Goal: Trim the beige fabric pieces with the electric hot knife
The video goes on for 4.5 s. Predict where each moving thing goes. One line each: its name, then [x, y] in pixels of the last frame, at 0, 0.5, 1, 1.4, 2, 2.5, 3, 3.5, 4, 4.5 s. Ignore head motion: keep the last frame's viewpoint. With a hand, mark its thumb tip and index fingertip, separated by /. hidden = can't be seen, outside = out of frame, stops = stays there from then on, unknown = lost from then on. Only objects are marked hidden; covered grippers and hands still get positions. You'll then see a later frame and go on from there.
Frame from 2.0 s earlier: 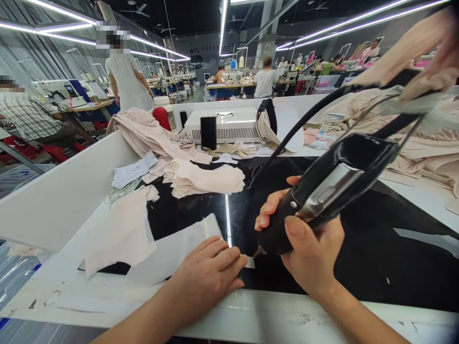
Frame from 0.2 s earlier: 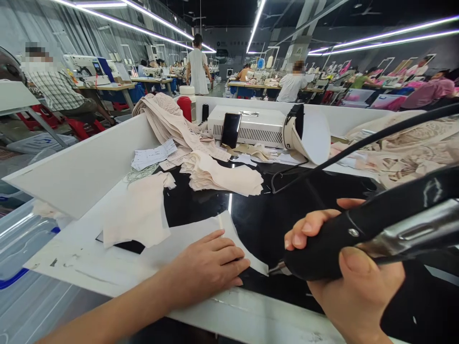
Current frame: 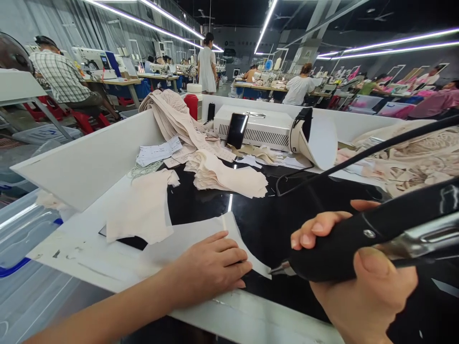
black electric hot knife: [384, 234] [353, 213] [353, 210] [365, 219] [361, 221] [375, 232] [370, 197] [337, 189] [322, 195] [312, 193]
beige fabric piece: [203, 239] [203, 238] [203, 237] [201, 236] [202, 235] [202, 236] [224, 234] [217, 260] [208, 264] [206, 264]
left hand: [246, 284]/[248, 268] [249, 286]/[250, 270] [248, 285]/[250, 270] [247, 283]/[251, 270] [249, 283]/[253, 268] [247, 284]/[250, 269] [219, 250]/[225, 251] [219, 239]/[222, 242] [227, 266]/[240, 238] [227, 266]/[237, 237]
right hand: [349, 236]/[351, 207] [308, 215]/[325, 194] [307, 212]/[325, 194] [326, 225]/[340, 202] [313, 228]/[324, 203] [329, 236]/[342, 208] [323, 203]/[332, 187] [297, 192]/[305, 191] [281, 198]/[290, 197] [275, 196]/[282, 195]

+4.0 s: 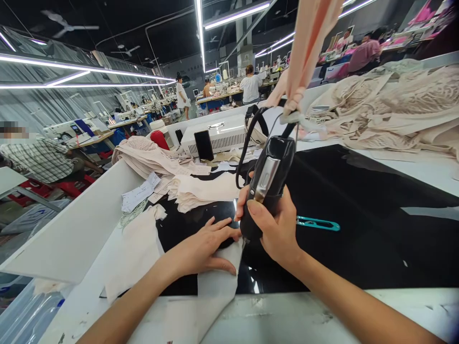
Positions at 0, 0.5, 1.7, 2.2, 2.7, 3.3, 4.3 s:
black electric hot knife: [267, 184] [261, 184] [261, 185] [263, 191] [259, 196] [257, 182] [273, 224]
beige fabric piece: [219, 285] [218, 286] [217, 289] [218, 290] [218, 291] [223, 268] [222, 287]
left hand: [238, 278]/[241, 245] [238, 279]/[239, 245] [236, 278]/[238, 250] [235, 277]/[241, 245] [235, 273]/[241, 236] [207, 271]/[225, 272] [221, 257]/[228, 252]
right hand: [238, 199]/[249, 194] [234, 200]/[243, 194] [232, 199]/[243, 194] [233, 208]/[241, 196] [229, 216]/[237, 201] [221, 209]/[240, 196] [251, 226]/[265, 201]

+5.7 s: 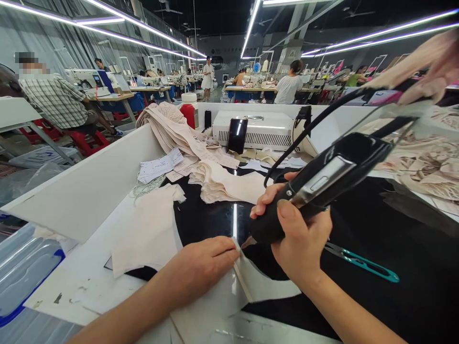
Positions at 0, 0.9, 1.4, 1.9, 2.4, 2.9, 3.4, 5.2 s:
black electric hot knife: [319, 186] [349, 194] [314, 193] [305, 194] [378, 206] [387, 218] [359, 205] hidden
beige fabric piece: [233, 289] [235, 294] [237, 294] [237, 296] [239, 257] [224, 260] [220, 259] [223, 280]
left hand: [234, 261]/[240, 260] [240, 262]/[240, 257] [237, 271]/[239, 268] [237, 272]/[242, 269] [254, 279]/[254, 274] [254, 284]/[257, 277] [255, 283]/[259, 280] [254, 235]/[249, 238]
right hand: [274, 196]/[285, 184] [317, 208]/[323, 191] [289, 209]/[294, 199] [267, 208]/[285, 203] [328, 222]/[349, 203] [349, 237]/[354, 212] [315, 221]/[326, 202] unknown

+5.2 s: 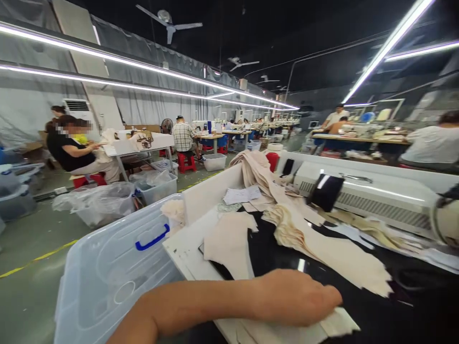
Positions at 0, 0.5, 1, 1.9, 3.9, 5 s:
beige fabric piece: [287, 330] [340, 256] [327, 233] [331, 245] stops
small stack of beige fabric: hidden hidden hidden hidden [233, 235] [240, 192]
left hand: [337, 316]/[328, 317] [315, 213]/[325, 208] [302, 207]/[299, 201] [236, 215]/[232, 209] [242, 255]/[236, 244] [232, 178]/[233, 182]

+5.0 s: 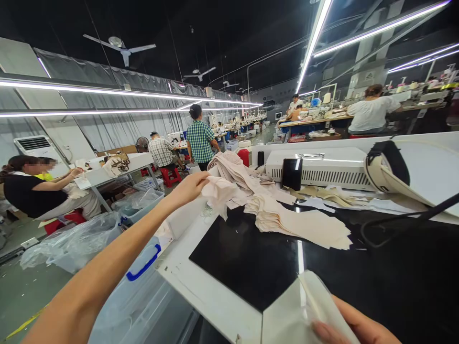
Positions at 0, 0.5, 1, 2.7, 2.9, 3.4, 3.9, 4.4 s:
black electric hot knife: hidden outside outside outside outside [454, 279] [422, 271] [423, 274]
beige fabric piece: hidden hidden [282, 314] [272, 277] stops
small stack of beige fabric: [219, 194] [204, 240] stops
left hand: [208, 183]/[211, 186] [254, 262]/[256, 266] [298, 270]/[284, 280] outside [332, 343]/outside [335, 341]/outside outside outside/[334, 334]

